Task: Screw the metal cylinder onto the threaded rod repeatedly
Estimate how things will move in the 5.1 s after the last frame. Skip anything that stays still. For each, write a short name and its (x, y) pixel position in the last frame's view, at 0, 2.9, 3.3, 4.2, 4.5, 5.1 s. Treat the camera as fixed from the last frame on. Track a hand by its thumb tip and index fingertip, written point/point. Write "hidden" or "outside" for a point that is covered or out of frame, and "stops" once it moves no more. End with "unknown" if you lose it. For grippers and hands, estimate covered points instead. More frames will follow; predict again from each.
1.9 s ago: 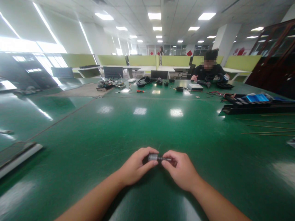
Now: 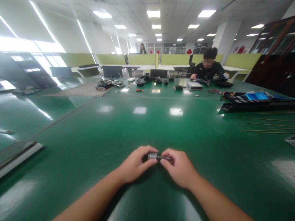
metal cylinder with threaded rod: (155, 157) outside outside (59, 169) (70, 160) (157, 154)
right hand: (162, 161)/(160, 161) (157, 158)/(153, 173) (155, 160)/(153, 176) (153, 162)/(152, 175) (156, 160)/(155, 169) (168, 161)/(163, 149)

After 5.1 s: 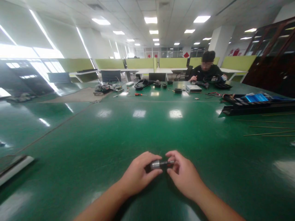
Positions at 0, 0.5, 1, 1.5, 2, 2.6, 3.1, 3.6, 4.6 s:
right hand: (170, 171)/(165, 158) (166, 172)/(163, 166) (166, 170)/(162, 166) (166, 169)/(163, 167) (166, 167)/(163, 167) stops

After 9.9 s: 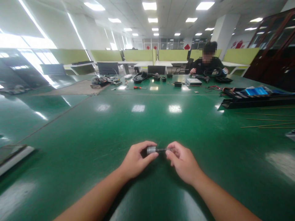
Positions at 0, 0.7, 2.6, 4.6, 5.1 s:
metal cylinder with threaded rod: (155, 150) (151, 145) outside hidden hidden
left hand: (157, 154)/(157, 147) (154, 147)/(154, 144) (98, 171)/(91, 158) unknown
right hand: (167, 151)/(166, 153) (172, 143)/(171, 151) (158, 164)/(156, 163) (153, 171)/(153, 173) (152, 173)/(152, 174)

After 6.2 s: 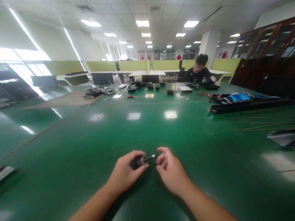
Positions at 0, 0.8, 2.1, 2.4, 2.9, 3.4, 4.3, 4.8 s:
metal cylinder with threaded rod: (144, 160) (147, 166) stops
left hand: (146, 165)/(145, 156) (150, 171)/(152, 162) (152, 173)/(152, 166) (152, 173)/(153, 166) (152, 173)/(153, 166) (152, 173)/(153, 165) (150, 170)/(152, 164) (150, 169)/(151, 164)
right hand: (159, 168)/(157, 151) (157, 172)/(154, 164) (154, 173)/(151, 172) (153, 173)/(151, 173) (154, 173)/(151, 173) (154, 172)/(153, 173) stops

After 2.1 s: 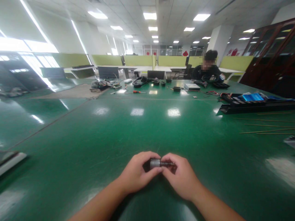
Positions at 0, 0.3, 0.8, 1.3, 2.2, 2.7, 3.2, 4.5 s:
left hand: (160, 169)/(161, 161) (161, 169)/(161, 161) (161, 169)/(161, 162) (161, 168)/(161, 161) (159, 165)/(160, 160) (159, 165)/(160, 160) (159, 165)/(160, 160) (158, 163)/(159, 158)

